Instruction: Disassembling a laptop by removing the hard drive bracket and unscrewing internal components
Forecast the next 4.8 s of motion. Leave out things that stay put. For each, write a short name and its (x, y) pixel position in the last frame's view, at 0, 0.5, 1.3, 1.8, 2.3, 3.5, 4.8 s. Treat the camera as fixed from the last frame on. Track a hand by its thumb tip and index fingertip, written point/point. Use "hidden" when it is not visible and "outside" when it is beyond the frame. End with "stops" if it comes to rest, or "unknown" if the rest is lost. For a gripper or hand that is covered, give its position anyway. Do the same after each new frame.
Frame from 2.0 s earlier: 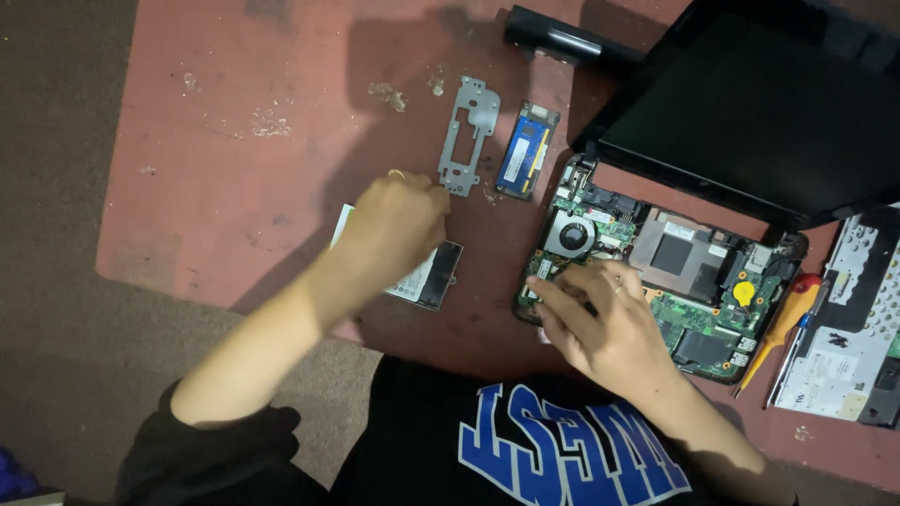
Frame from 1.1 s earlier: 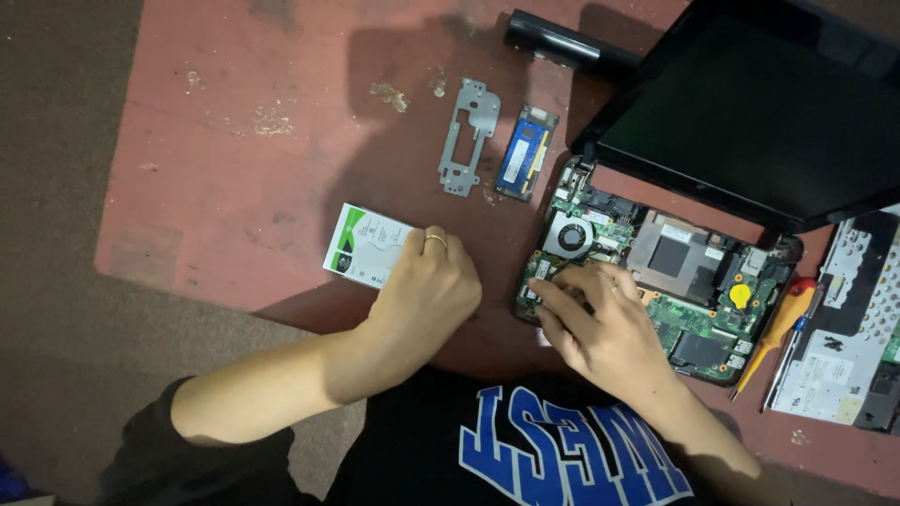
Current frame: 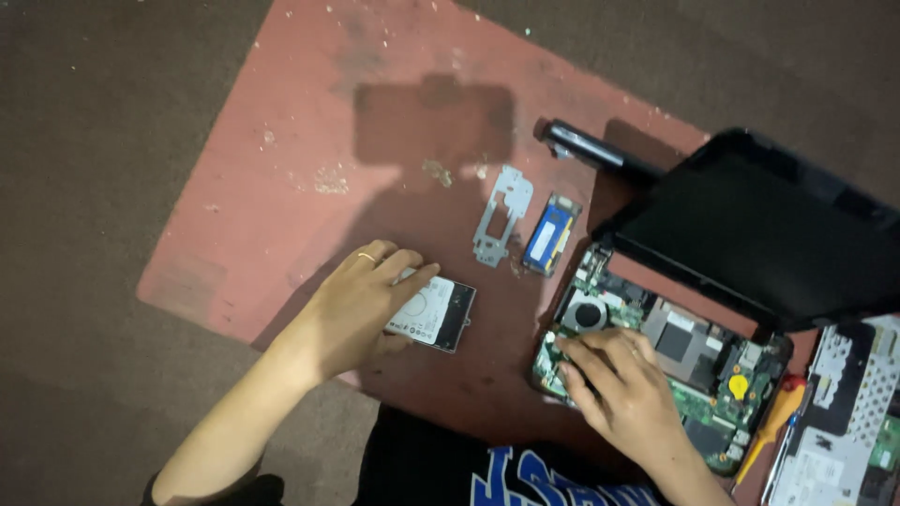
hard drive with white and green label: (415, 305) (401, 186) (432, 188) (437, 198) stops
yellow coin cell battery: (738, 385) (738, 385) (738, 385) (738, 385) (738, 385) (742, 395) (681, 392)
left hand: (403, 345)/(435, 266) (416, 234)/(412, 148) (473, 212)/(399, 180) (536, 241)/(525, 163) (671, 421)/(690, 361) (718, 466)/(752, 396) (695, 404)/(707, 391)
right hand: (563, 366)/(561, 342) (610, 330)/(610, 308) (644, 341)/(642, 312) (801, 392)/(823, 375) (761, 428)/(781, 408) (758, 408)/(752, 391) (680, 417)/(709, 380)

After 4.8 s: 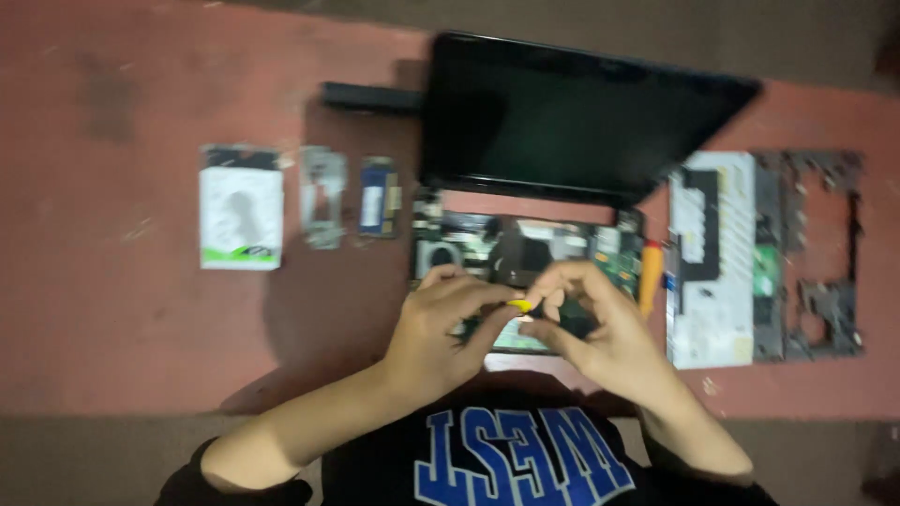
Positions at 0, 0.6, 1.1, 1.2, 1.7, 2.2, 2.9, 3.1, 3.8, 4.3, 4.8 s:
yellow coin cell battery: (520, 304) (240, 219) (245, 208) stops
orange screwdriver with red cap: (648, 285) (648, 285) (648, 285) (648, 285) (648, 285) (704, 281) (523, 292) (513, 294) (479, 279) (484, 274) (489, 268)
left hand: (519, 312)/(522, 296) (219, 219)/(222, 213) (302, 244)/(297, 233) (361, 258)/(357, 240) (461, 282)/(458, 274) (478, 320)/(476, 286) (462, 322)/(473, 297) (461, 323)/(472, 300) (457, 333)/(470, 301) (470, 290)/(477, 290) (475, 283)/(489, 280)
right hand: (526, 327)/(535, 284) (451, 276)/(449, 245) (648, 240)/(666, 223) (678, 259)/(690, 239) (655, 284)/(673, 251) (691, 291)/(739, 245) (518, 302)/(545, 285) (506, 307)/(535, 289) (490, 294)/(465, 297) (499, 297)/(466, 291) (498, 280)/(473, 249)

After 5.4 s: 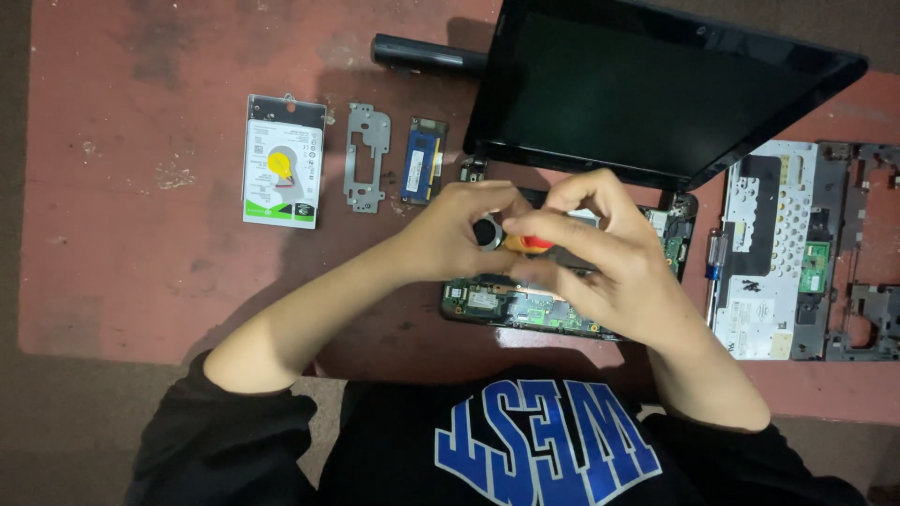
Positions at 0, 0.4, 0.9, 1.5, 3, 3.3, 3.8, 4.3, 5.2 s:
orange screwdriver with red cap: (523, 243) (524, 236) (525, 248) (536, 241) (544, 247) (547, 254) (550, 250) (551, 249) (536, 256)
left hand: (535, 271)/(516, 243) (524, 260)/(528, 247) (524, 265)/(530, 246) (522, 249)/(546, 226) (485, 256)/(492, 246) (491, 258)/(497, 245) (501, 280)/(490, 238) (502, 269)/(507, 232) (501, 279)/(510, 232)
right hand: (516, 269)/(512, 221) (505, 279)/(509, 205) (507, 289)/(510, 229) (543, 255)/(532, 214) (531, 251)/(553, 229) (558, 268)/(569, 248) (561, 260)/(564, 241) (564, 264)/(571, 242) (549, 270)/(552, 253)

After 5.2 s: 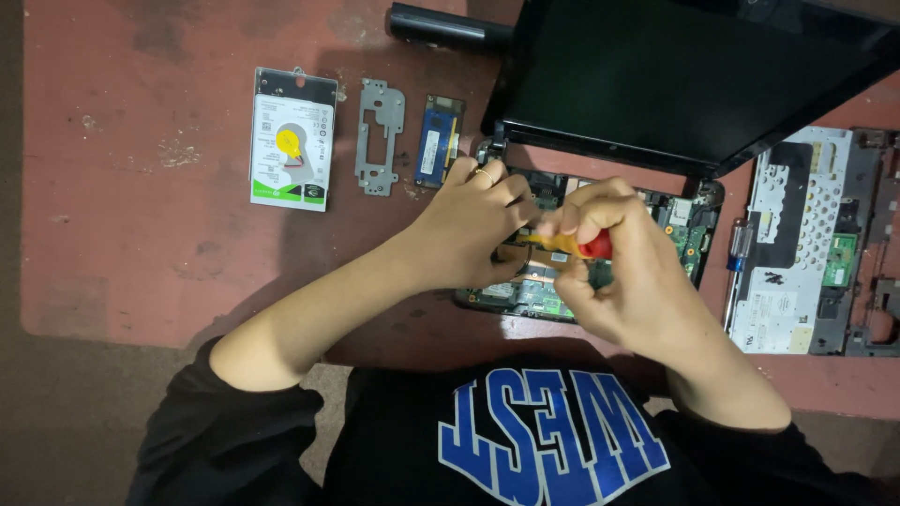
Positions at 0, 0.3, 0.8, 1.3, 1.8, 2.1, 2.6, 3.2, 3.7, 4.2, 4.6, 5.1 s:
orange screwdriver with red cap: (565, 243) (568, 237) (565, 253) (572, 253) (581, 252) (591, 244) (579, 254) (589, 250) (594, 246) (594, 204) (599, 195) (609, 202)
left hand: (519, 266)/(529, 217) (517, 268)/(521, 223) (518, 253)/(529, 215) (517, 256)/(527, 218) (521, 250)/(541, 196) (518, 260)/(529, 213) (519, 256)/(527, 210) (497, 242)/(500, 224) (497, 218)/(493, 215) (312, 176)/(309, 166) (328, 204)/(335, 193) (353, 200)/(354, 204)
right hand: (576, 258)/(583, 240) (577, 248)/(604, 217) (570, 289)/(572, 260) (566, 291)/(581, 265) (572, 297)/(603, 248) (600, 256)/(650, 229) (588, 281)/(611, 254) (599, 276)/(630, 244) (602, 276)/(648, 245) (613, 218)/(673, 191) (617, 207)/(675, 181) (619, 202)/(697, 182)

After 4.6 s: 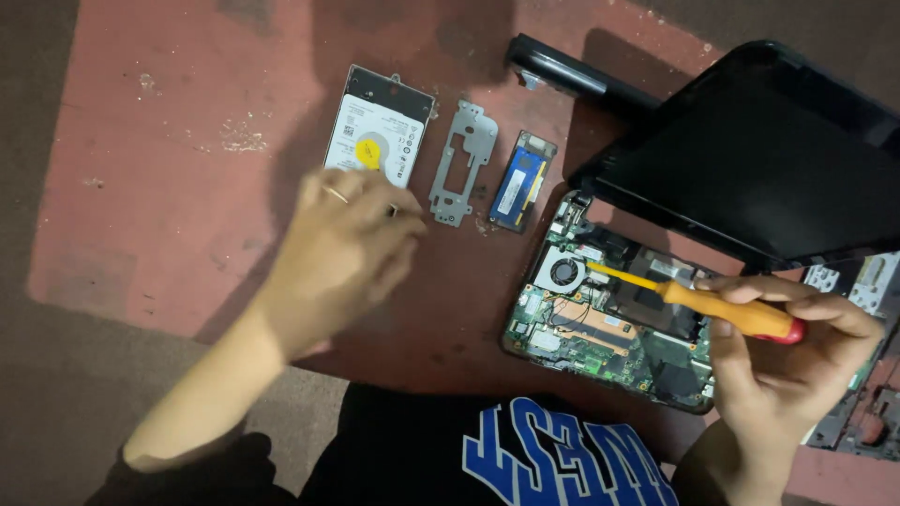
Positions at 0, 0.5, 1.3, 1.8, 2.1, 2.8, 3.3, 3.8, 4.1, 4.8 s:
orange screwdriver with red cap: (703, 301) (715, 313) (662, 290) (639, 290) (632, 297) (634, 283) (641, 283) (629, 283) (625, 276) (663, 327)
left hand: (408, 237)/(419, 228) (429, 234)/(430, 239) (426, 260)/(453, 230) (530, 326)/(552, 277) (532, 328)/(554, 276) (545, 310)/(561, 272) (543, 310)/(559, 273) (546, 306)/(559, 272) (557, 309)/(559, 284) (548, 312)/(542, 296)
right hand: (721, 319)/(797, 316) (723, 313)/(829, 330) (650, 306)/(703, 306) (619, 307)/(658, 304) (614, 314)/(642, 319) (622, 294)/(638, 305) (632, 295)/(665, 293) (609, 287)/(643, 296) (606, 295)/(615, 293) (634, 339)/(644, 344)

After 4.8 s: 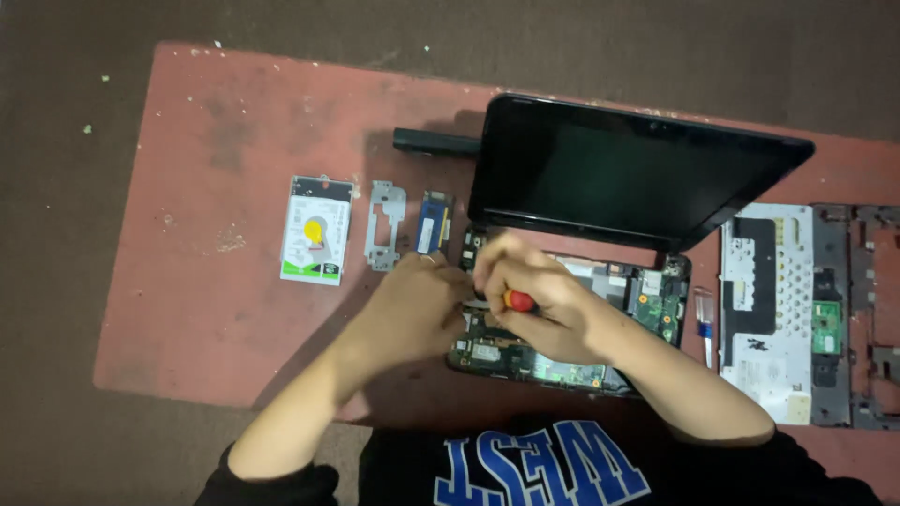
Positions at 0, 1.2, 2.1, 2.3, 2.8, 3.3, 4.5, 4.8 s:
orange screwdriver with red cap: (510, 299) (495, 287) (499, 284) stops
left hand: (464, 320)/(459, 310) (493, 295)/(495, 274) (493, 284)/(510, 275) (496, 296)/(497, 273) (492, 300)/(482, 281) (498, 295)/(489, 255) (493, 284)/(494, 267) (496, 290)/(499, 261)
right hand: (492, 314)/(498, 315) (500, 313)/(497, 278) (509, 297)/(500, 282) (490, 314)/(497, 286) (491, 301)/(494, 285) (486, 291)/(483, 279) (496, 298)/(497, 273) (502, 293)/(498, 275)

